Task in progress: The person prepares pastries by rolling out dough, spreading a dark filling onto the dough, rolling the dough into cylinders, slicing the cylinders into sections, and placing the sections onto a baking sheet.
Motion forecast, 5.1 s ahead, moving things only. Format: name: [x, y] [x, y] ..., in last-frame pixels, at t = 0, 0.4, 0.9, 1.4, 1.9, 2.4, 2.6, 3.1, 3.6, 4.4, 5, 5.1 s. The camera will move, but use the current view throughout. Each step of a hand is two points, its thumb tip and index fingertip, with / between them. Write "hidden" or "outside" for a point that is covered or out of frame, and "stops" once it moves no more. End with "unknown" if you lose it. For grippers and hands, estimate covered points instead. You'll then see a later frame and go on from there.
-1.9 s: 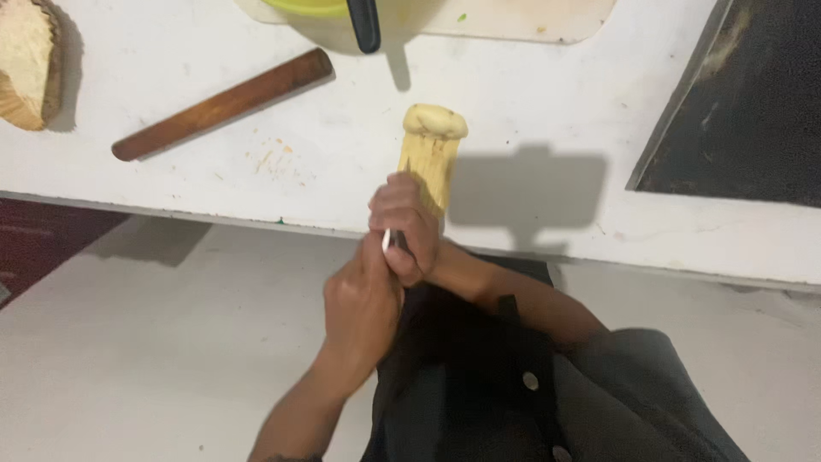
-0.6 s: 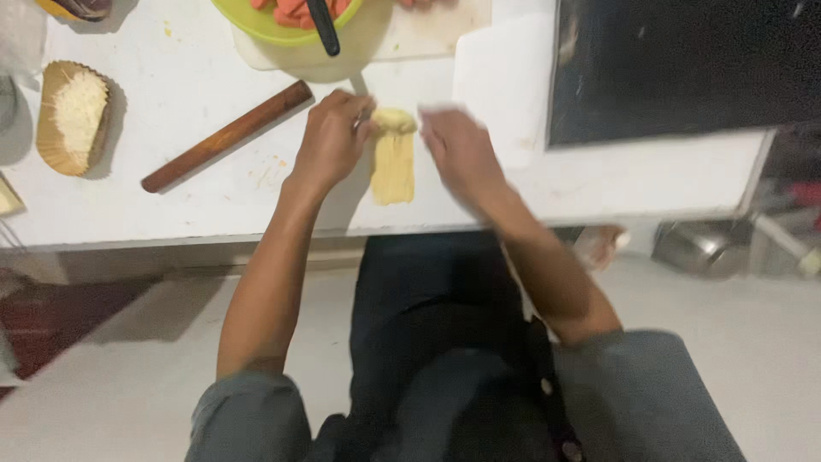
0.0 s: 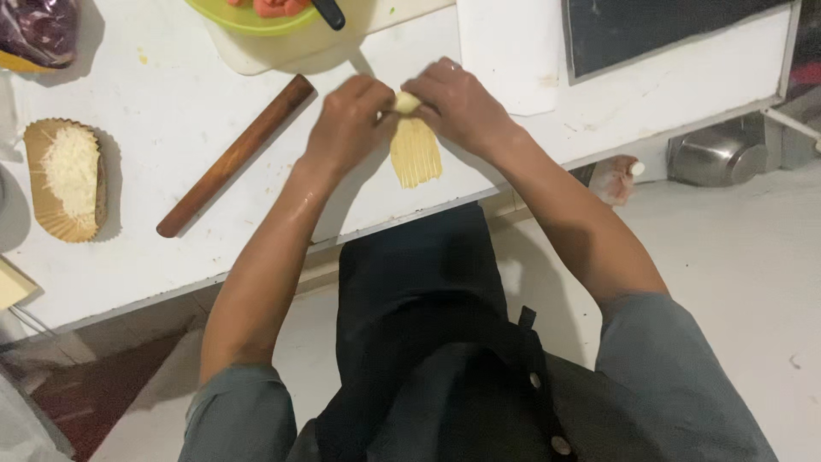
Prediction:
fringed dough roll: [413, 137] [416, 134] [415, 142] [416, 157] [418, 165] [418, 173] [422, 180] [423, 190] [420, 193] [410, 200] outside outside
left hand: [393, 113]/[384, 111] [392, 91]/[388, 98] [391, 113]/[390, 111] [410, 164]/[402, 157] [400, 155]/[401, 137] [405, 175]/[401, 162] [412, 196]/[407, 191] [412, 209]/[397, 182] [413, 201]/[399, 185] [349, 192]/[327, 171] [388, 178]/[364, 164] [382, 176]/[356, 164]
right hand: [411, 110]/[408, 94] [409, 97]/[423, 96] [424, 123]/[423, 107] [431, 148]/[435, 142] [440, 154]/[438, 135] [431, 170]/[429, 156] [438, 192]/[435, 180] [441, 202]/[449, 149] [429, 198]/[417, 155] [417, 213]/[412, 199] outside outside

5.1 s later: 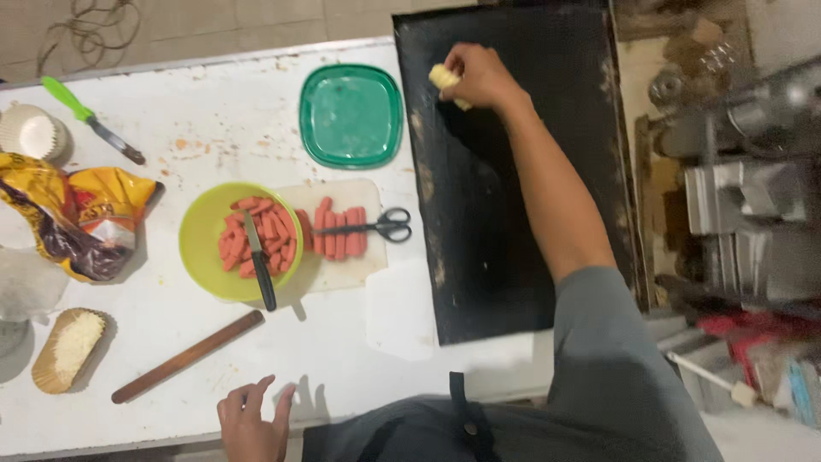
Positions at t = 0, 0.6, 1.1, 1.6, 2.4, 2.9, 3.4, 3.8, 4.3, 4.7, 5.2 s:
fringed dough roll: [448, 82] [416, 19] [403, 27] [384, 31] [373, 81] [351, 99] hidden hidden hidden hidden hidden
block of cheese: outside outside outside outside outside outside outside outside [13, 397] [141, 399] [94, 398]
left hand: [292, 389]/[274, 378] [300, 360]/[286, 348] [301, 357]/[288, 342] [299, 359]/[286, 345] [291, 366]/[276, 357] [169, 420]/[156, 414] outside outside [19, 413]/outside [115, 449]/[58, 427] [3, 438]/outside
right hand: [442, 98]/[449, 75] [427, 62]/[433, 39] [429, 58]/[431, 32] [431, 62]/[437, 34] [444, 46]/[466, 12] unknown

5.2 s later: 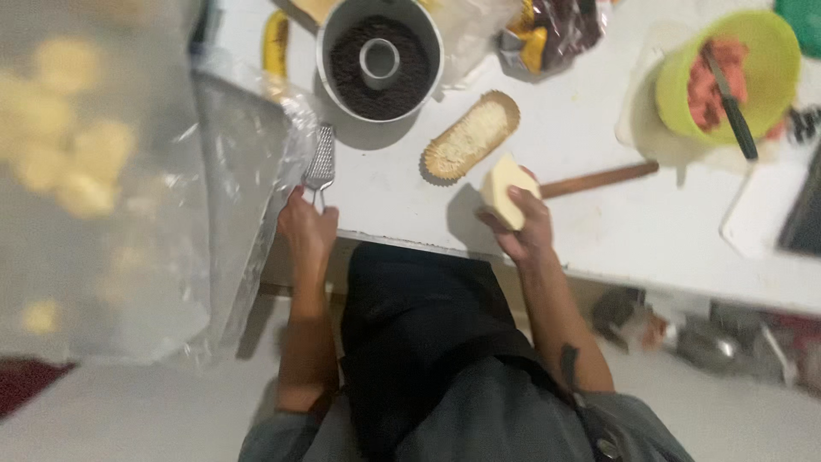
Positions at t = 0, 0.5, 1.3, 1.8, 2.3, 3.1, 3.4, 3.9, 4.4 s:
block of cheese: [509, 191] [432, 228] [513, 181] [508, 162] [487, 182] [476, 198] [501, 182] [477, 200] [492, 180]
small metal hand grater: [321, 162] [365, 192] [476, 152] [474, 162] [468, 149] [463, 164] [462, 172] [460, 168] [467, 165]
left hand: [326, 211]/[306, 194] [346, 227]/[352, 230] [447, 195]/[449, 196] [443, 208]/[450, 198] [437, 193]/[442, 191] [428, 196]/[433, 200] [427, 212]/[432, 214] [438, 207]/[436, 208] [438, 212]/[441, 212]
right hand: [508, 188]/[518, 166] [423, 192]/[439, 172] [517, 177]/[536, 173] [507, 159]/[525, 159] [493, 170]/[515, 174] [485, 183]/[508, 187] [501, 174]/[522, 179] [486, 187]/[507, 192] [495, 180]/[514, 185]

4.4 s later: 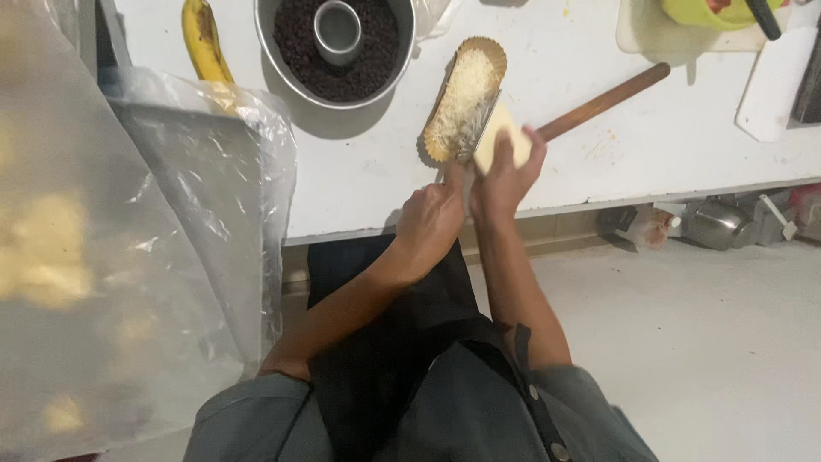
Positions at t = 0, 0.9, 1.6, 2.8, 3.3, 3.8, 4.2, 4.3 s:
block of cheese: [500, 137] [523, 81] [518, 84] [510, 108] [500, 141] [493, 148] [498, 143] [510, 120]
small metal hand grater: [473, 130] [483, 107] [479, 102] [469, 130] [461, 135] [468, 133] [472, 137] [477, 134]
left hand: [453, 191]/[455, 189] [457, 162]/[461, 166] [454, 160]/[459, 156] [439, 196]/[448, 193] [432, 197]/[442, 196] [450, 185]/[457, 186] [450, 190]/[455, 187] [447, 195]/[454, 191]
right hand: [504, 138]/[526, 136] [524, 78]/[541, 77] [520, 78]/[535, 76] [515, 106]/[535, 100] [507, 129]/[528, 123] [499, 139]/[516, 131] [503, 127]/[521, 122] [514, 114]/[531, 110]

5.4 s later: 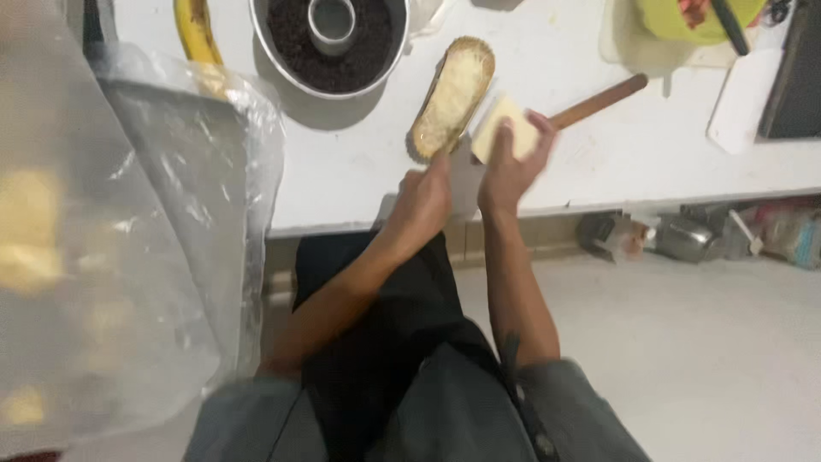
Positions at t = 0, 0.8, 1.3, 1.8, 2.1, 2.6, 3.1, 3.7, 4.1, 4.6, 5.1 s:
block of cheese: [503, 131] [495, 162] [386, 201] [313, 147] [329, 155] stops
small metal hand grater: [460, 131] [402, 151] [308, 154] [304, 175] stops
oval paper cup with cheese-topped pastry: [452, 98] [452, 98] [452, 98] [452, 98] [452, 98] [438, 103] stops
translucent plastic sheet: [77, 231] [77, 231] [77, 231] [77, 231] [77, 231] [77, 231] [77, 231] [77, 231] [77, 231] [27, 439] outside
left hand: [447, 193]/[444, 199] [385, 202]/[397, 200] [329, 222]/[292, 189] [372, 274]/[363, 246] [418, 224]/[402, 192] [443, 145]/[438, 92] [497, 222]/[505, 198] [437, 296]/[426, 288] [416, 318]/[398, 322] [136, 403]/[125, 398] outside
right hand: [507, 129]/[529, 128] [479, 158]/[511, 125] [376, 222]/[390, 163] [321, 171]/[331, 124] [471, 180]/[473, 162] [546, 232]/[548, 218] [586, 220]/[580, 217] [680, 149]/[675, 157] [594, 164]/[589, 147] [514, 194]/[507, 182] [423, 220]/[410, 209]

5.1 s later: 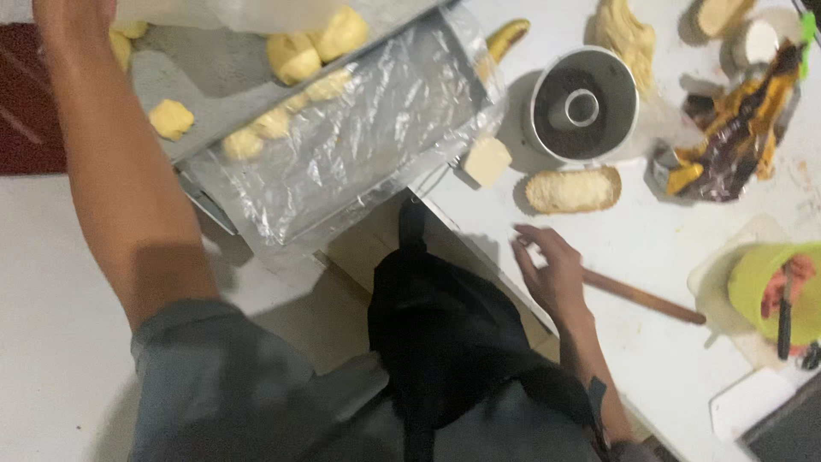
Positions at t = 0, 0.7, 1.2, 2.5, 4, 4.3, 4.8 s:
wooden rolling pin: [622, 290] [622, 290] [622, 290] [551, 239] [638, 285] [656, 264] [663, 259]
translucent plastic sheet: [218, 13] [265, 16] [298, 118] stops
small round piece of dough: hidden hidden [614, 332] [605, 318] [669, 288] stops
left hand: outside [206, 153]/[197, 142] [584, 338]/[620, 301] [520, 259]/[513, 245] [652, 274]/[632, 255] [677, 248]/[676, 230] [675, 244]/[667, 232]
right hand: [516, 242]/[515, 228] [542, 255]/[544, 240] [602, 335]/[610, 315] [603, 300]/[606, 307] [661, 291]/[657, 306] [676, 278]/[674, 286] [691, 276]/[683, 286]

